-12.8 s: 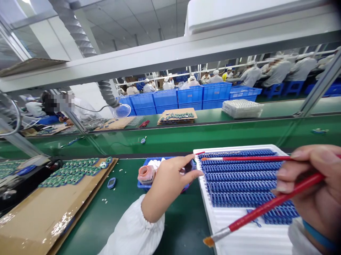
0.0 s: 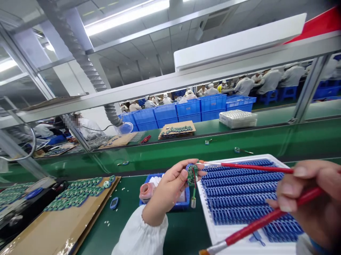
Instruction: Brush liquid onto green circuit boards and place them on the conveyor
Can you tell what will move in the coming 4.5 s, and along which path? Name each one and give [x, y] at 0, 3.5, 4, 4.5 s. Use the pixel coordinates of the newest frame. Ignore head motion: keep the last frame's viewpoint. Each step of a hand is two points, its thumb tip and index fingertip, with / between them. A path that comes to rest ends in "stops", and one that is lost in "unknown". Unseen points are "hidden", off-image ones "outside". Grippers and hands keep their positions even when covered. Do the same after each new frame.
pair of red-handled brushes: [277, 212] hidden hidden [305, 181]
left hand: [190, 169]/[198, 161] [211, 178]/[212, 157] [211, 174]/[213, 158] [212, 177]/[212, 158]

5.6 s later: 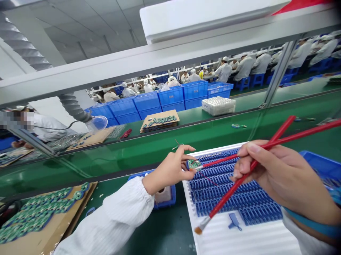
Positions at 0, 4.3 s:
pair of red-handled brushes: [256, 161] [243, 199]
left hand: [196, 174]/[194, 153] [168, 191]/[173, 175]
right hand: [246, 143]/[241, 154] [251, 154]/[245, 161]

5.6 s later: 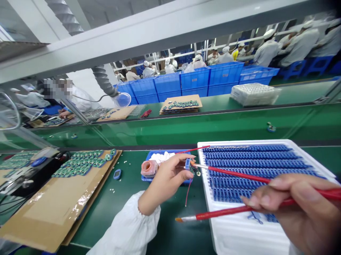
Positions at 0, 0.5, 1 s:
pair of red-handled brushes: [269, 191] outside outside
green circuit board with blue display: [189, 164] [185, 132] [189, 120]
left hand: [196, 173]/[194, 158] [188, 131]/[188, 131] [198, 119]/[196, 117]

